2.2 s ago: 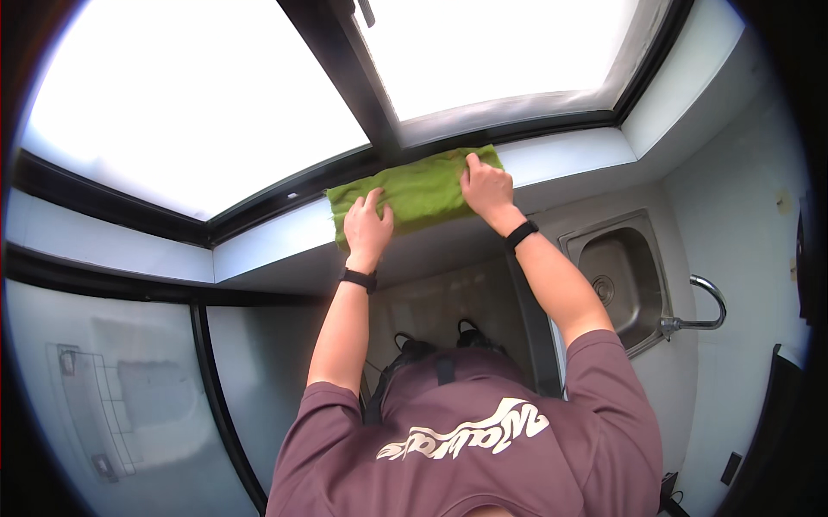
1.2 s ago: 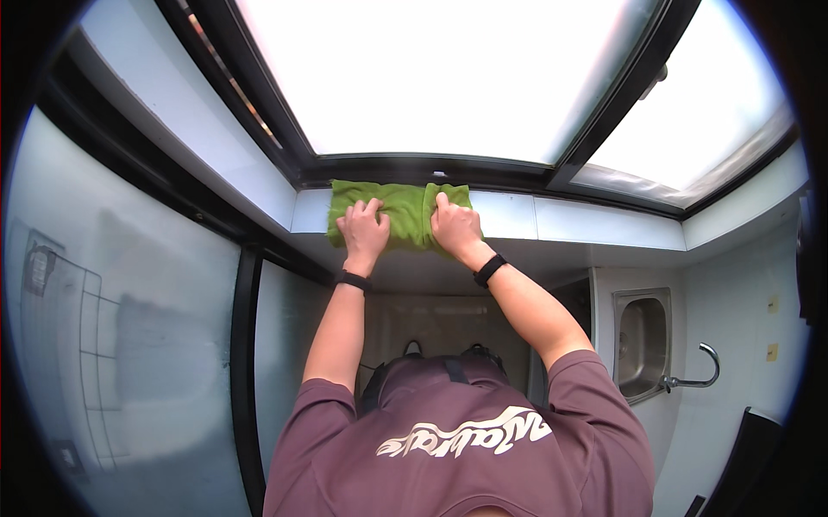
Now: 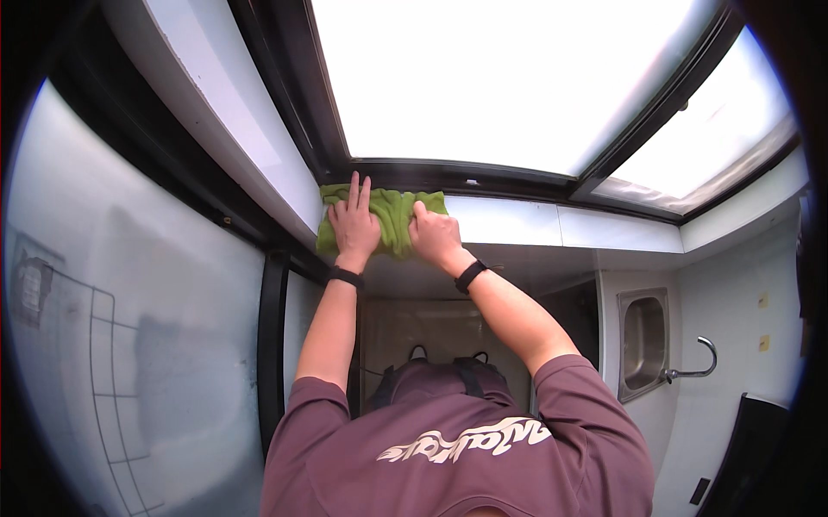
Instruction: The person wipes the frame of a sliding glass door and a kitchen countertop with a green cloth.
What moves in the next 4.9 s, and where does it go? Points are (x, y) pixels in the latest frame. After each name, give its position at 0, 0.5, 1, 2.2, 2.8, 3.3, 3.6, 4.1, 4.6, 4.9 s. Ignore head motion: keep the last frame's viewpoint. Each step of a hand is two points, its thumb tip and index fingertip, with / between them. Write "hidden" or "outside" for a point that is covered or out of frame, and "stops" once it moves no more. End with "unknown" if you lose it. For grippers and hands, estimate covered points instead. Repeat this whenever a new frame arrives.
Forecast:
green cloth: (389, 218) (388, 220) (388, 220) (388, 219) (404, 222) (461, 224) (507, 225) (544, 226) (542, 228) (536, 230)
left hand: (366, 210)/(363, 176) (366, 200)/(356, 161) (366, 200)/(354, 161) (363, 197)/(344, 159) (373, 203)/(365, 187) (433, 212)/(428, 197) (489, 220)/(488, 202) (518, 229)/(511, 207) (530, 236)/(529, 217) (523, 232)/(526, 213)

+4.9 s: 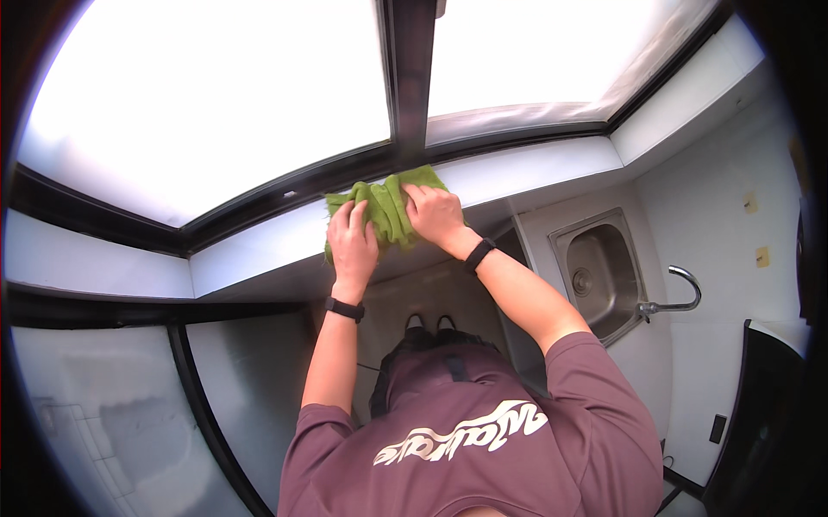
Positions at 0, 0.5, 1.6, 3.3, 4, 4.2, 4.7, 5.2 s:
green cloth: (388, 209) (393, 208) (534, 168) (469, 188) (356, 226) (339, 231) (342, 227) (343, 221)
left hand: (370, 218)/(365, 198) (374, 219)/(366, 200) (519, 175)/(523, 153) (450, 199)/(441, 180) (319, 225)/(301, 212) (297, 228)/(278, 218) (280, 229)/(261, 222) (265, 230)/(259, 231)
right hand: (411, 198)/(408, 186) (421, 191)/(422, 175) (554, 155)/(556, 146) (501, 169)/(502, 166) (390, 206)/(391, 195) (372, 214)/(369, 199) (392, 195)/(391, 176) (403, 190)/(400, 169)

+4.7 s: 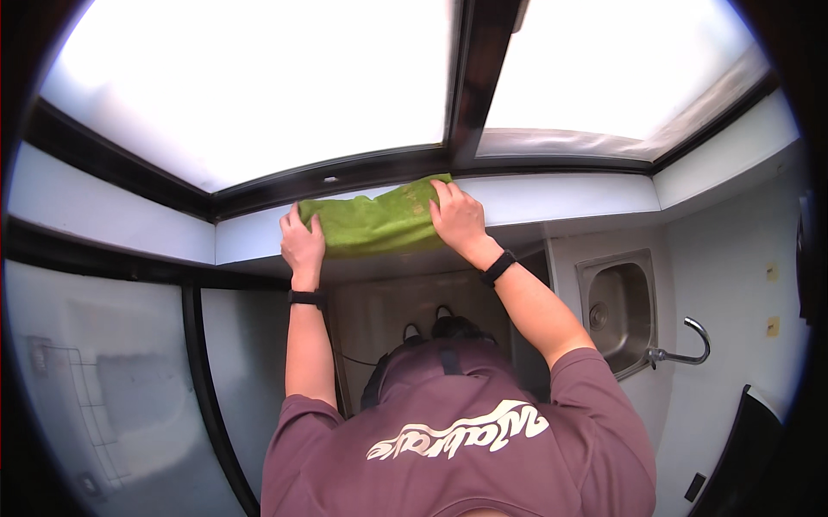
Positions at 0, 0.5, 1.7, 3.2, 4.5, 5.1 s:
green cloth: (376, 221) (379, 216) (335, 225) (353, 208) (358, 181) (348, 182)
black-framed frosted sliding window pane: (265, 84) (265, 84) (265, 84) (380, 35) (458, 20) outside
left hand: (314, 212)/(295, 201) (299, 210)/(292, 209) (283, 166)/(281, 163) (288, 167)/(284, 155) (295, 175)/(294, 178) (295, 186)/(289, 178)
right hand: (433, 198)/(434, 179) (444, 195)/(445, 174) (370, 203)/(374, 200) (409, 189)/(411, 185) (423, 151)/(425, 144) (411, 150)/(423, 122)

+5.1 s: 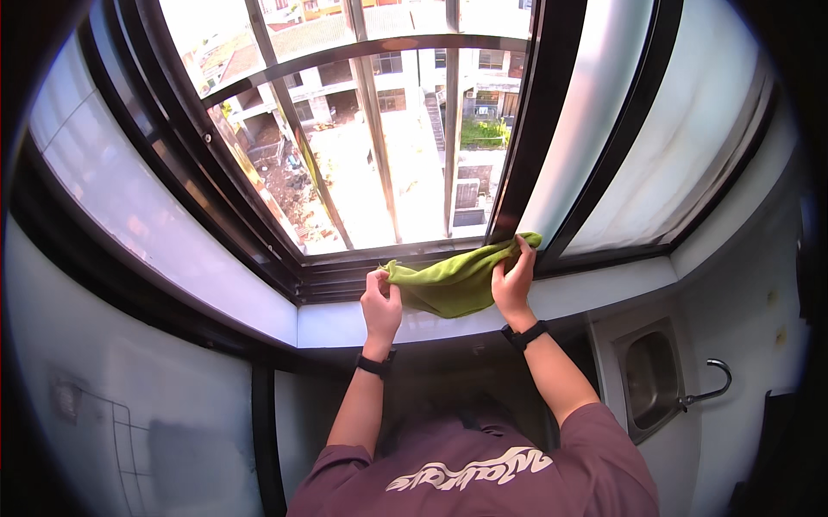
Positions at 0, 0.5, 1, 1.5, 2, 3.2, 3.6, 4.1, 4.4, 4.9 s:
green cloth: (450, 280) (477, 281) (505, 283) (508, 273) (508, 268) (472, 279) (457, 282) (402, 291) (409, 274) (418, 272)
black-framed frosted sliding window pane: (585, 116) (558, 133) (498, 131) (620, 157) (635, 154) (565, 130) (569, 123) (514, 118) (478, 125) (465, 129)
left hand: (394, 279)/(387, 271) (450, 275)/(441, 247) (472, 269)/(463, 242) (484, 282)/(480, 255) (486, 272)/(482, 248) (441, 264)/(438, 264) (425, 262)/(421, 263) (377, 272)/(379, 263) (387, 275)/(374, 257) (389, 271)/(365, 245)
right hand: (505, 254)/(519, 232) (513, 272)/(518, 260) (531, 281)/(535, 262) (520, 287)/(539, 248) (512, 283)/(535, 242) (491, 269)/(504, 231) (480, 269)/(483, 236) (419, 282)/(406, 243) (431, 272)/(441, 229) (451, 268)/(469, 229)

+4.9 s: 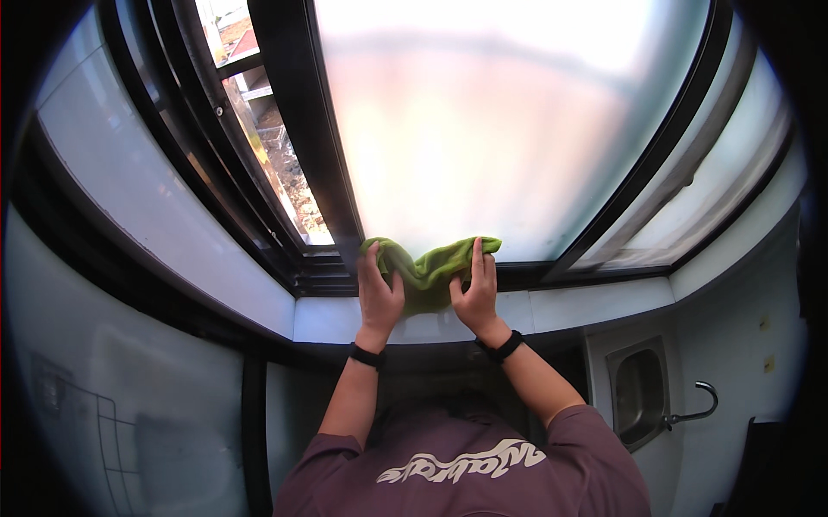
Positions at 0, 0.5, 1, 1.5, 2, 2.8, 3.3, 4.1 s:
green cloth: (426, 273) (404, 275) (393, 275) (380, 275) (391, 276) (397, 270) (391, 272) (401, 288)
black-framed frosted sliding window pane: (492, 132) (459, 132) (446, 129) (432, 129) stops
left hand: (395, 269)/(373, 240) (368, 268)/(340, 240) (349, 266)/(317, 237) (333, 264)/(299, 236) (336, 265)/(301, 239) (357, 266)/(307, 247) (345, 264)/(298, 247) (303, 304)/(298, 296)
right hand: (459, 272)/(482, 234) (441, 279)/(455, 238) (437, 280)/(451, 239) (430, 285)/(440, 243) (453, 275)/(458, 269) (457, 264)/(456, 250) (452, 269)/(451, 253) (471, 280)/(471, 272)

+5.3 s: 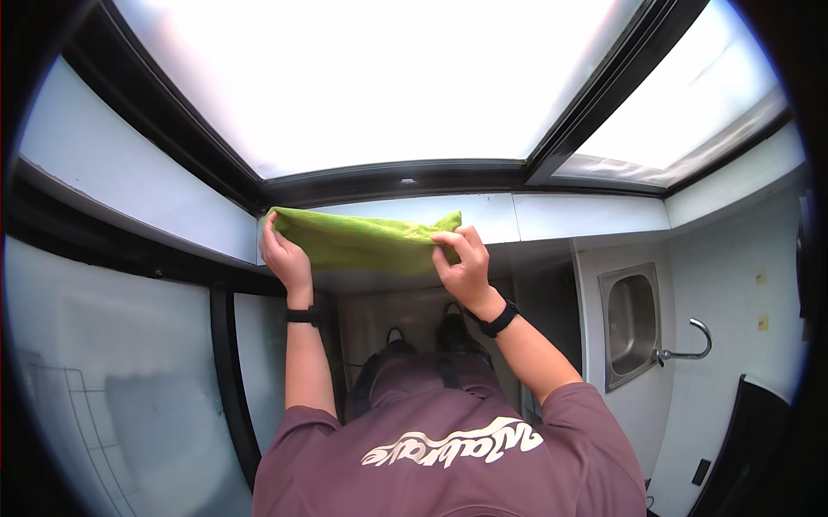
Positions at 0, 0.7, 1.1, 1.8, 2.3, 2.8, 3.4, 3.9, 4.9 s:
green cloth: (364, 240) (357, 233) (367, 234) (459, 228) (515, 223) (530, 223) (497, 240) (348, 341) (278, 502)
left hand: (275, 227)/(272, 211) (330, 234)/(311, 215) (339, 237)/(315, 211) (420, 242)/(402, 213) (479, 236)/(468, 210) (477, 220)/(478, 202) (434, 243)/(438, 236) (297, 388)/(292, 382) (294, 511)/outside
right hand: (439, 242)/(440, 233) (380, 246)/(380, 214) (390, 254)/(390, 213) (484, 249)/(487, 208) (547, 224)/(550, 201) (584, 213)/(583, 200) (554, 226)/(545, 216) (411, 273)/(398, 274) (283, 472)/(260, 486)

